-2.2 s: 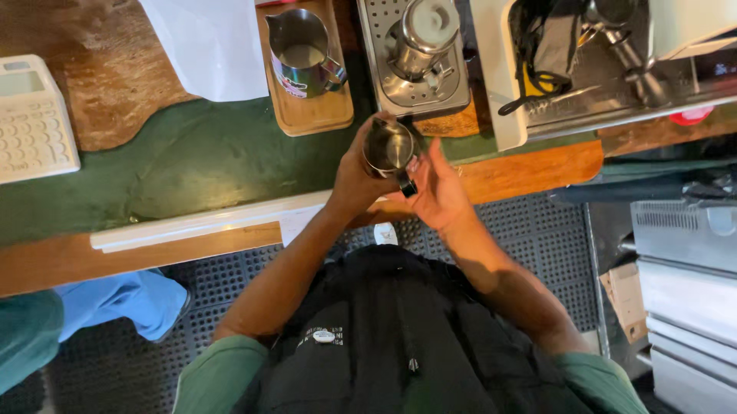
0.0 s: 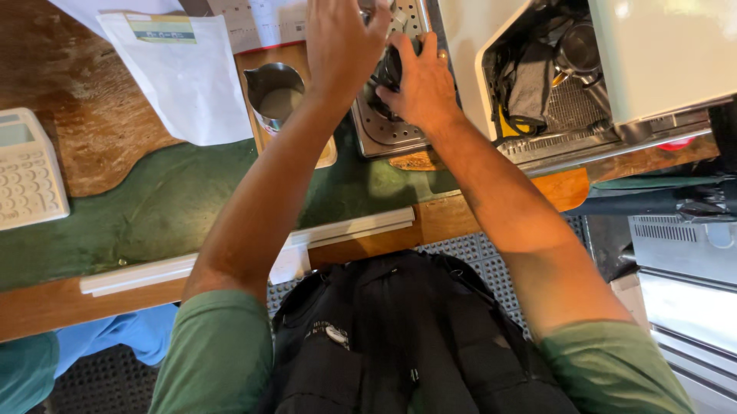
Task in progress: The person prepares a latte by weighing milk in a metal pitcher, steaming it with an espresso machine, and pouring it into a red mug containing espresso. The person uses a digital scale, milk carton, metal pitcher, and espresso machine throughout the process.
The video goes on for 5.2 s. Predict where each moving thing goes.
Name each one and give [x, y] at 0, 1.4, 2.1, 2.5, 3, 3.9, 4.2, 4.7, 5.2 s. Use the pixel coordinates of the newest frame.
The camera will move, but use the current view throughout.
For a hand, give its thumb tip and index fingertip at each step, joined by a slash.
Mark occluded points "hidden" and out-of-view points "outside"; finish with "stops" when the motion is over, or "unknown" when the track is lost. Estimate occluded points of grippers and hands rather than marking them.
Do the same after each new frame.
black metal milk pitcher: [389, 71] [404, 86] [404, 86] hidden hidden hidden hidden hidden hidden
right hand: [386, 97]/[393, 40] [384, 113]/[392, 91] [399, 273]/[411, 272] [407, 353]/[410, 348] [396, 395]/[398, 384] outside outside outside outside

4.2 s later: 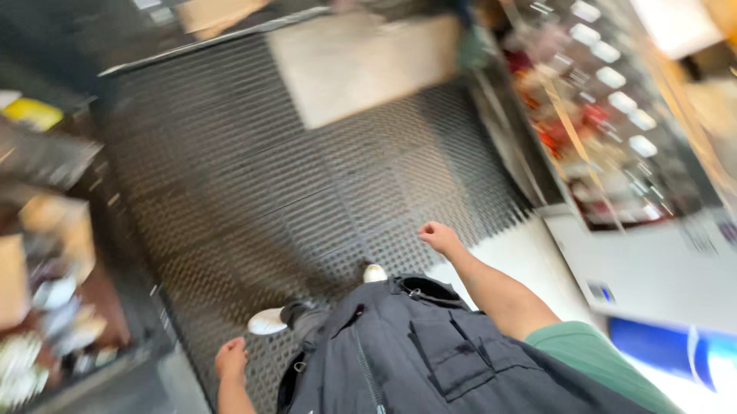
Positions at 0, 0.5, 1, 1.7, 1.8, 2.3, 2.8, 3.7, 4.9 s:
flat black digital scale: hidden hidden [666, 80] [666, 80] [666, 80] [670, 78] [663, 62] outside [266, 215]
left hand: [250, 313]/[252, 314] [395, 203]/[389, 206] [450, 93]/[441, 102] [542, 38]/[539, 42] [561, 33]/[558, 37] [658, 22]/[653, 27] [695, 25]/[679, 38] outside [307, 229]/[249, 250]
right hand: [412, 233]/[412, 228] [519, 270]/[506, 282] [536, 170]/[529, 175] [695, 77]/[704, 88] [686, 80]/[696, 94] [686, 82]/[676, 93] [684, 89]/[666, 100] outside [246, 150]/[241, 194]

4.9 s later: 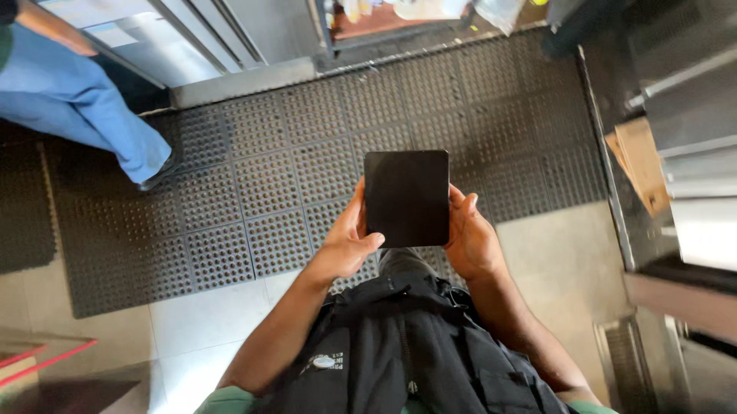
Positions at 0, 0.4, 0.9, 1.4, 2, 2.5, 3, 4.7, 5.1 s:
flat black digital scale: [407, 198] [361, 30] outside outside outside outside stops
stainless steel fridge door: [274, 29] [274, 29] [274, 29] hidden hidden hidden hidden [251, 46] [267, 41]
left hand: [384, 238]/[373, 175] [341, 65]/[313, 8] outside outside outside outside outside [114, 50]/[125, 58] [130, 122]/[148, 134]
right hand: [477, 194]/[432, 177] outside outside outside outside outside outside outside outside

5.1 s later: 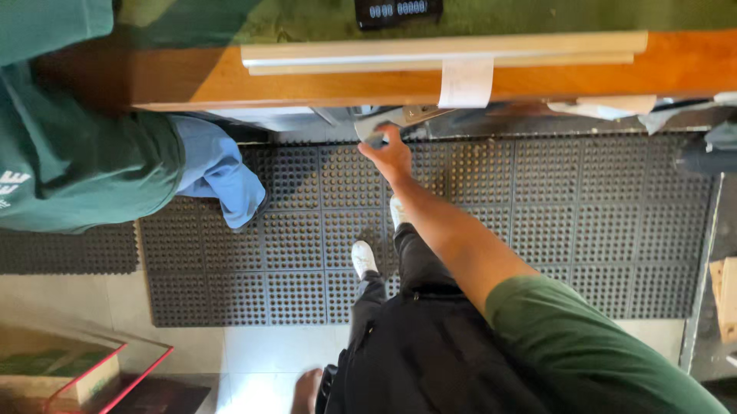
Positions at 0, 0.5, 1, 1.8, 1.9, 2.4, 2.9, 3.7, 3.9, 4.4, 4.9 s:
stainless steel fridge door: [397, 118] [463, 161] [458, 157] [434, 174] [434, 174] [434, 173] [429, 165] hidden hidden hidden hidden
white milk carton: hidden hidden hidden hidden hidden hidden [364, 148] [435, 120] [487, 63] outside outside
left hand: [331, 344]/[337, 340] [296, 285]/[299, 286] [360, 242]/[352, 240] [411, 97]/[393, 70] [409, 99]/[392, 72] [400, 97]/[385, 71] [370, 162]/[347, 134] [450, 160]/[404, 92] [445, 89]/[470, 12] outside outside
right hand: [361, 143]/[381, 127] [446, 211]/[467, 208] [438, 213]/[453, 213] [426, 206]/[431, 202] [426, 204]/[430, 202] [425, 204]/[428, 200] [410, 197]/[415, 189] [429, 136]/[421, 89] [467, 147]/[495, 11] [450, 30]/outside outside

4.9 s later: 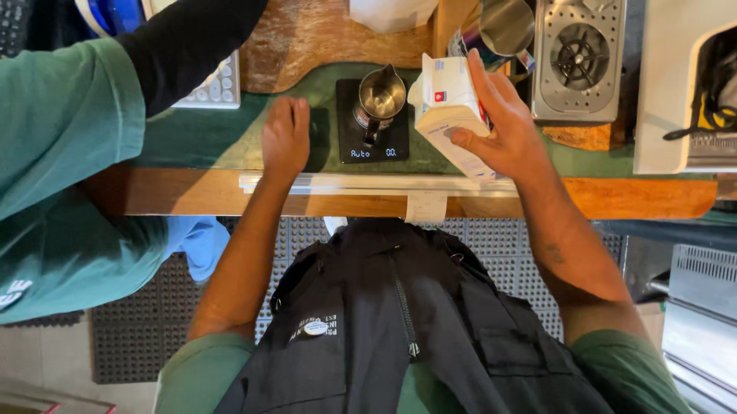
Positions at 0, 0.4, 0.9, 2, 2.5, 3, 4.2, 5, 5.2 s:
white milk carton: [455, 115] [456, 110] [458, 106] [458, 99] [461, 96] [466, 94] stops
right hand: [447, 139]/[476, 56] [440, 129]/[455, 46] [435, 126]/[445, 42] [438, 123]/[448, 31] [440, 121]/[448, 31] [439, 122]/[450, 28] stops

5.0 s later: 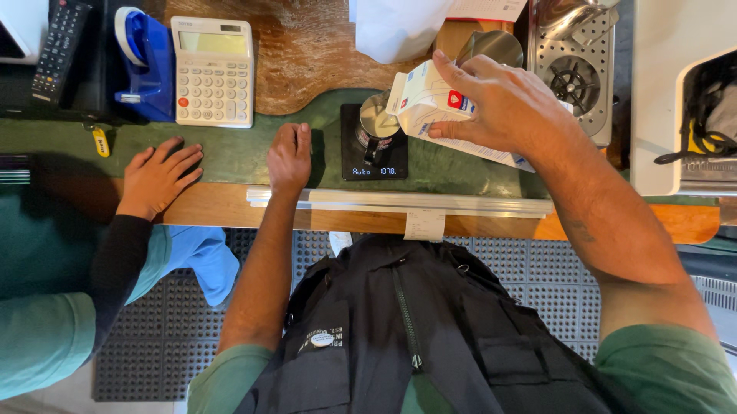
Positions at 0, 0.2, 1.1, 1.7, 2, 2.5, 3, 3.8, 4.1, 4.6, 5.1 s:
right hand: [431, 139]/[440, 52] [434, 138]/[443, 52] [433, 138]/[442, 52] [430, 138]/[440, 50] [431, 138]/[439, 50] [432, 137]/[439, 52] [432, 137]/[439, 51] [432, 137]/[440, 50] [431, 136]/[439, 49] [430, 131]/[445, 38] [434, 132]/[450, 45]

